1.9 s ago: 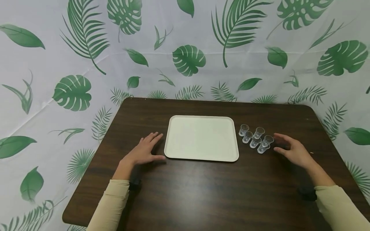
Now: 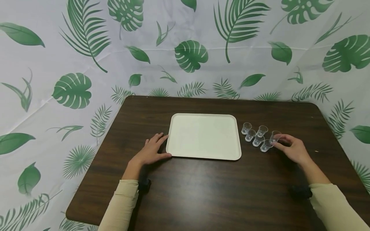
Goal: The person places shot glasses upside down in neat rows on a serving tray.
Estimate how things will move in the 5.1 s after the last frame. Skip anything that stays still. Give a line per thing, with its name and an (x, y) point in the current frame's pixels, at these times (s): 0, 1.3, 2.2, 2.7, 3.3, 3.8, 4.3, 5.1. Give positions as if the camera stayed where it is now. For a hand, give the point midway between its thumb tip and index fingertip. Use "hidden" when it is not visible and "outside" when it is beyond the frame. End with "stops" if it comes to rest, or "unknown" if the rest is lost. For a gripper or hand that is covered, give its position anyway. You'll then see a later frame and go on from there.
clear shot glass: (275, 137) (203, 129) (176, 131) stops
right hand: (275, 139) (202, 126) (176, 128) (177, 127) (197, 115) (256, 101) (273, 126) (263, 132)

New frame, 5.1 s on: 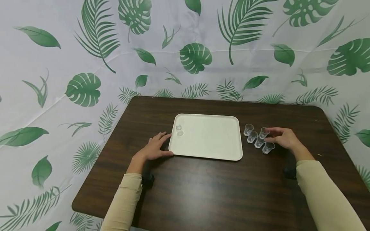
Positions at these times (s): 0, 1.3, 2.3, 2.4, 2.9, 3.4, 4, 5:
clear shot glass: (264, 133) (265, 132) (255, 113) (249, 112) (218, 120) (201, 129) (187, 130) (188, 131)
right hand: (266, 134) (264, 134) (256, 115) (251, 114) (218, 121) (201, 127) (188, 128) (191, 127)

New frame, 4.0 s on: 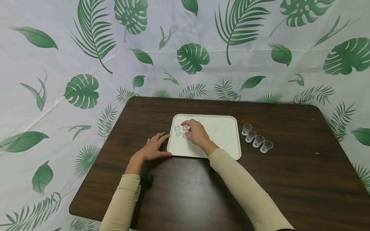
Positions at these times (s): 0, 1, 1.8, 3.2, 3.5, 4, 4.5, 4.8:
right hand: (186, 128) (189, 128) (234, 118) (264, 147) (264, 147) (265, 147) (267, 147) (272, 144)

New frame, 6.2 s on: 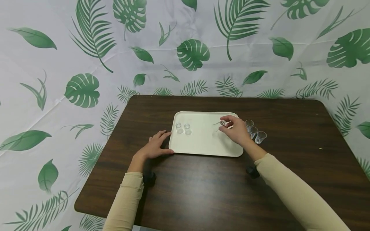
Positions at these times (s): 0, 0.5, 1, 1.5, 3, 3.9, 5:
clear shot glass: (220, 126) (203, 129) (197, 130) stops
right hand: (222, 123) (203, 125) (197, 127) (196, 126) (242, 110) (262, 138) (260, 139)

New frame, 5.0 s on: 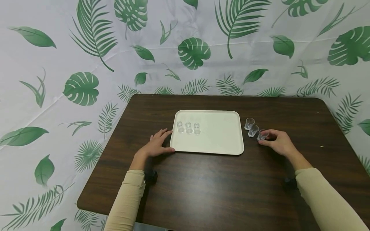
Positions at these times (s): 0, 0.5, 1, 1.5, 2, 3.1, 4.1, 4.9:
clear shot glass: (262, 135) (272, 122) (250, 111) (225, 121) (209, 128) (205, 129) stops
right hand: (261, 137) (272, 124) (252, 113) (226, 120) (208, 125) (205, 125) (255, 109) (256, 133)

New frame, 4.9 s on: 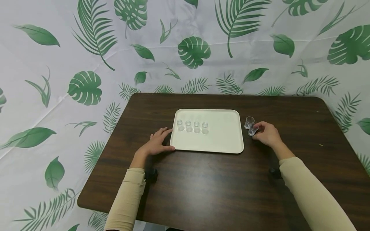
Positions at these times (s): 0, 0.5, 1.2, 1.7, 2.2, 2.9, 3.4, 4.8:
clear shot glass: (253, 130) (254, 129) (255, 128) (247, 118) (230, 124) (219, 130) (214, 128) (213, 129)
right hand: (255, 132) (253, 131) (255, 130) (248, 121) (230, 125) (220, 127) (214, 126) (219, 123)

